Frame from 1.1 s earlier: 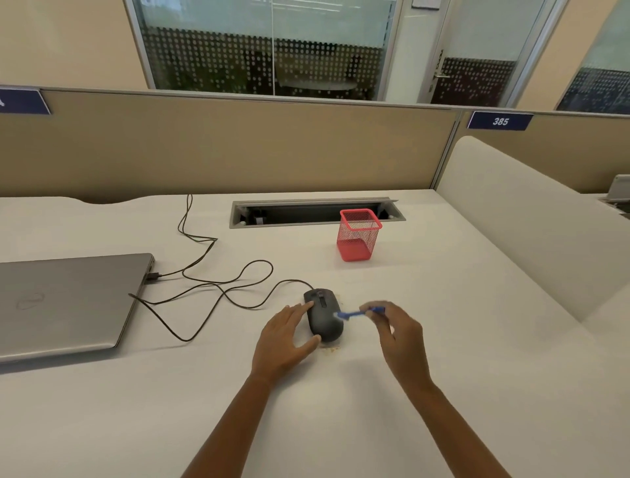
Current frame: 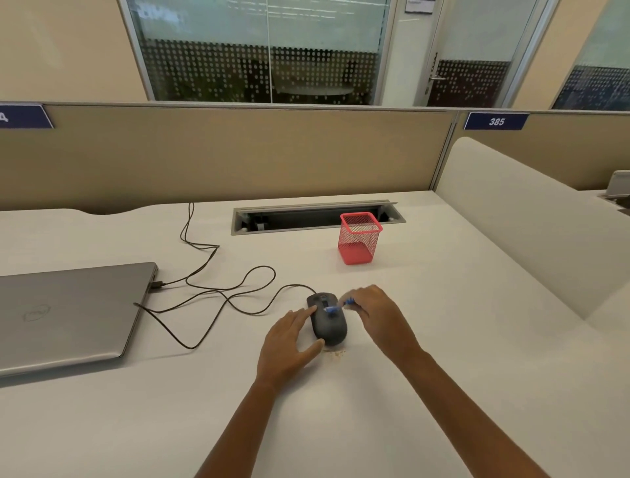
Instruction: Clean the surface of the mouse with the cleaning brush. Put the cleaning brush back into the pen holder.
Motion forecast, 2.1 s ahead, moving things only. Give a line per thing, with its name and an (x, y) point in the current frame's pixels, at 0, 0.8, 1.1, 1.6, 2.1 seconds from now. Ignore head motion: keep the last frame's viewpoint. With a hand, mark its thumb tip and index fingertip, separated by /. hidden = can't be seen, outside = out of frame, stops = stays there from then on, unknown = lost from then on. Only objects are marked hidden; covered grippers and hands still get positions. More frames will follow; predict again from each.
small blue cleaning brush: (343, 306) (413, 310) (419, 244) (374, 209) (355, 232)
left hand: (322, 340)/(314, 306) (284, 329)/(285, 345) (304, 301)/(297, 293) (360, 264)/(331, 254) (362, 280)/(345, 299)
right hand: (349, 302)/(341, 303) (424, 309)/(425, 306) (425, 241)/(426, 239) (379, 199)/(381, 201) (353, 225)/(361, 224)

